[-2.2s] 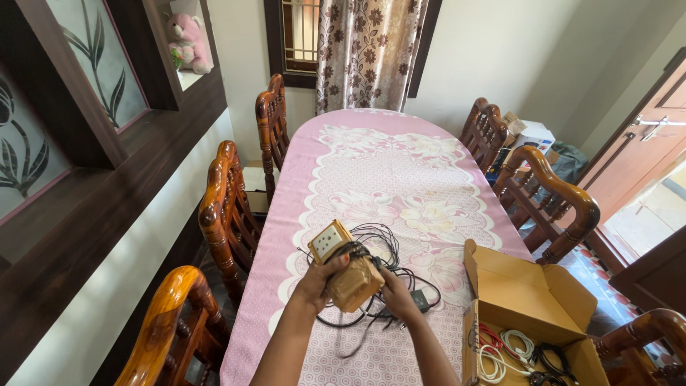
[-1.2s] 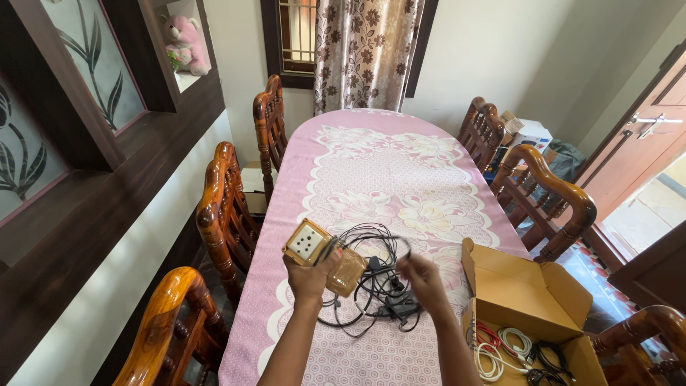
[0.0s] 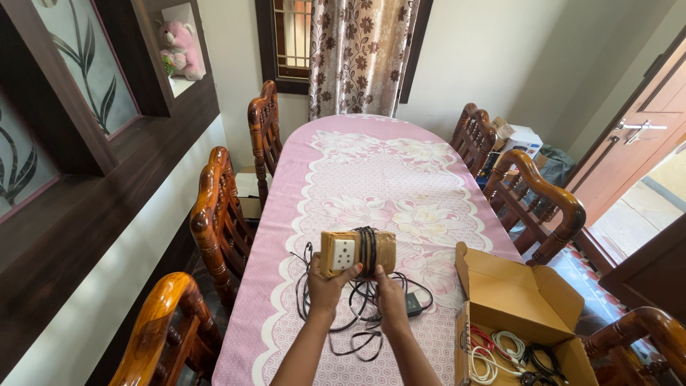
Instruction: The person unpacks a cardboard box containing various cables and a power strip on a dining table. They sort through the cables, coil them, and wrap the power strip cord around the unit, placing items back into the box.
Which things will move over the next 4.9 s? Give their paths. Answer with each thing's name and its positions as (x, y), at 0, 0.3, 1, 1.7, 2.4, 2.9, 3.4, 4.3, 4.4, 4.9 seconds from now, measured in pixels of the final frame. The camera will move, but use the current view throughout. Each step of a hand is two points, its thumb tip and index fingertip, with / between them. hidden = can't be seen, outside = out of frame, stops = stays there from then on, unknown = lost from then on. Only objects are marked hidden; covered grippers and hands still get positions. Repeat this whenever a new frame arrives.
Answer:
tan power strip with black cord: (359, 253) (361, 260) (346, 255) (359, 260) (365, 294) (368, 299) (365, 284) (354, 264) (352, 264) (351, 260)
left hand: (359, 266)/(339, 253) (351, 262)/(334, 256) (340, 251)/(326, 254) (362, 275)/(329, 245) (354, 302)/(345, 246) (376, 340)/(381, 270) (369, 315)/(367, 265) (366, 280)/(344, 250) (368, 281)/(342, 246) (361, 274)/(345, 256)
right hand: (380, 267)/(366, 281) (385, 269)/(380, 287) (370, 284)/(374, 294) (378, 281)/(382, 278) (377, 296)/(387, 294) (381, 278)/(381, 289) (387, 268)/(381, 281) (374, 303)/(372, 265) (378, 307)/(372, 264) (383, 290)/(371, 256)

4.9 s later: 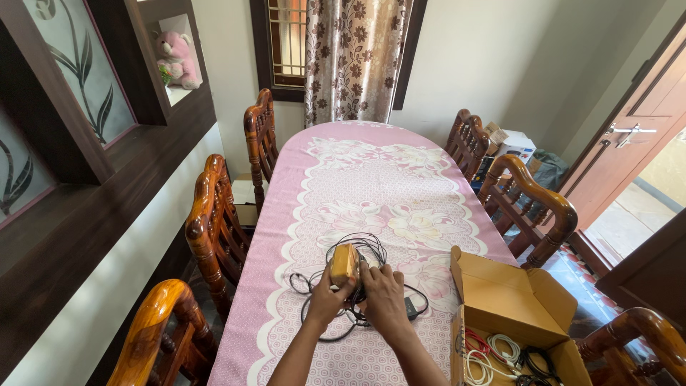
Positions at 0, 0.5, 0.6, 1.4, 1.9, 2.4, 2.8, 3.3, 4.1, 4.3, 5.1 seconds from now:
tan power strip with black cord: (344, 266) (342, 267) (339, 266) (328, 266) (312, 251) (293, 230) (318, 247) (323, 273) (338, 265) (341, 263) (371, 300)
left hand: (354, 280)/(338, 263) (339, 265)/(330, 262) (334, 264)/(324, 262) (328, 270)/(310, 263) (309, 260)/(293, 257) (287, 240)/(271, 237) (320, 257)/(298, 248) (316, 275)/(304, 269) (312, 263)/(324, 264) (314, 261)/(326, 263) (343, 276)/(353, 284)
right hand: (376, 296)/(364, 262) (352, 298)/(348, 268) (351, 308)/(344, 272) (345, 316)/(343, 282) (356, 296)/(360, 298) (375, 340)/(378, 336) (331, 285)/(333, 268) (380, 244)/(371, 256) (340, 314)/(339, 328) (344, 315)/(346, 330) (369, 299)/(368, 291)

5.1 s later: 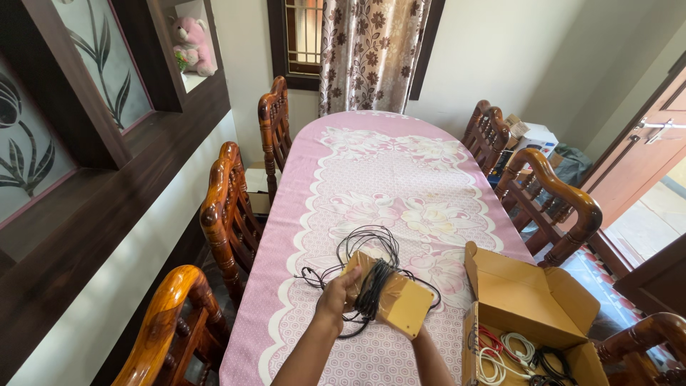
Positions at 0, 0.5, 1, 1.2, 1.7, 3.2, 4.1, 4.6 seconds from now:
tan power strip with black cord: (384, 294) (379, 299) (372, 293) (365, 287) (357, 296) (322, 275) (348, 300) (348, 303)
left hand: (357, 269)/(367, 277) (367, 280)/(359, 277) (362, 279)/(351, 276) (355, 273)/(346, 272) (361, 294)/(334, 277) (305, 259)/(302, 268) (323, 276)/(331, 290) (330, 288)/(347, 310)
right hand: (382, 292)/(380, 285) (395, 270)/(395, 274) (391, 270)/(392, 275) (370, 292)/(382, 266) (367, 298)/(374, 277) (350, 308)/(357, 327) (347, 322)/(350, 295) (350, 316)/(350, 284)

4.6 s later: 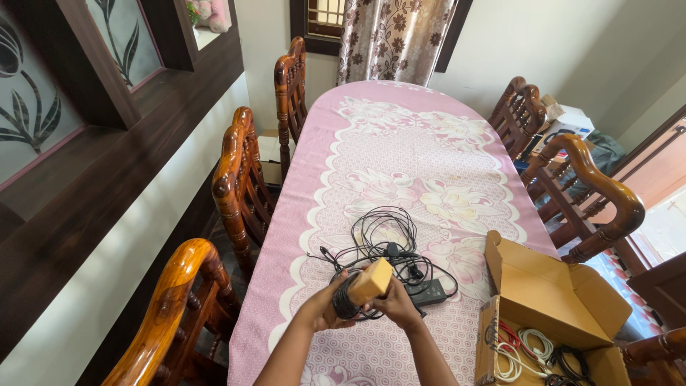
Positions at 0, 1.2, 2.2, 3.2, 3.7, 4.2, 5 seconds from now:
tan power strip with black cord: (361, 289) (343, 295) (355, 307) (361, 298) (357, 279) (356, 282) (359, 285)
left hand: (343, 272)/(359, 295) (343, 287)/(331, 280) (342, 285)/(356, 292) (353, 271)/(368, 280) (367, 280)/(356, 271) (360, 274)/(355, 272) (361, 271)/(360, 272)
right hand: (365, 305)/(365, 270) (357, 302)/(363, 292) (374, 305)/(364, 281) (381, 293)/(368, 276) (360, 273)/(365, 263) (367, 267)/(372, 258) (365, 276)/(377, 266)

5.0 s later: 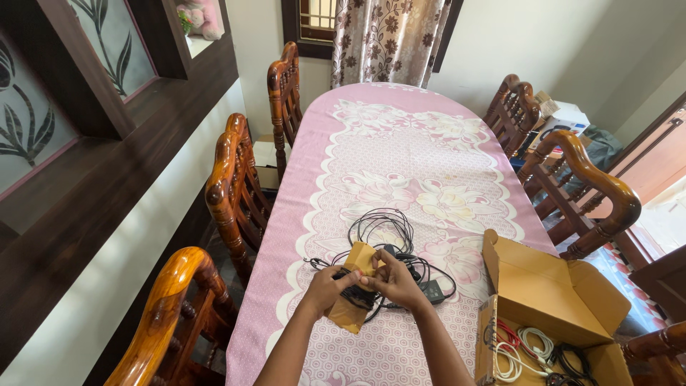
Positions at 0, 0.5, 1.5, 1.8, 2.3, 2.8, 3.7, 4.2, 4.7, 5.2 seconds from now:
left hand: (357, 274)/(357, 275) (350, 271)/(361, 279) (340, 265)/(362, 264) (347, 265)/(374, 274) (339, 266)/(359, 276) (357, 273)/(350, 276) (346, 266)/(360, 274) (344, 268)/(365, 270) (349, 268)/(371, 273) (357, 267)/(375, 286)
right hand: (361, 278)/(373, 268) (377, 272)/(383, 272) (377, 272)/(368, 264) (372, 281)/(367, 274) (372, 269)/(366, 268) (362, 270)/(366, 266) (382, 271)/(388, 286) (389, 268)/(388, 281) (394, 274)/(368, 265) (385, 273)/(371, 277)

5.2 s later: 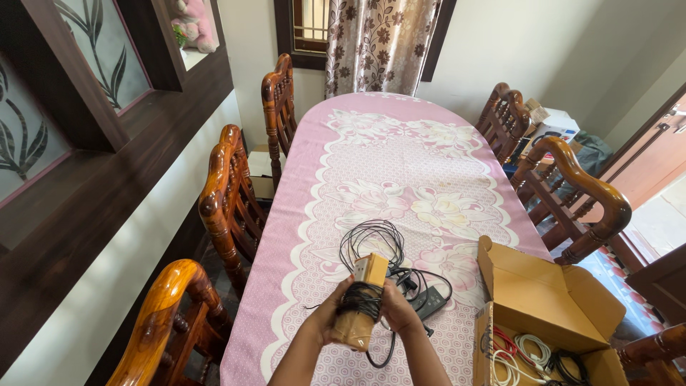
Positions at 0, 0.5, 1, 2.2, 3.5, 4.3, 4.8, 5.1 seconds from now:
tan power strip with black cord: (361, 301) (355, 295) (344, 291) (351, 285) (353, 286) (326, 300) (317, 287) (296, 276)
left hand: (351, 277)/(370, 295) (354, 277)/(357, 284) (346, 274)/(346, 279) (334, 267)/(350, 268) (334, 264)/(339, 277) (328, 287)/(327, 295) (322, 279)/(303, 281) (301, 268)/(281, 276)
right hand: (380, 281)/(366, 286) (358, 277)/(368, 278) (358, 279)/(362, 275) (364, 282)/(358, 270) (345, 309)/(365, 270) (354, 317)/(353, 274) (374, 302)/(377, 303) (411, 277)/(408, 278)

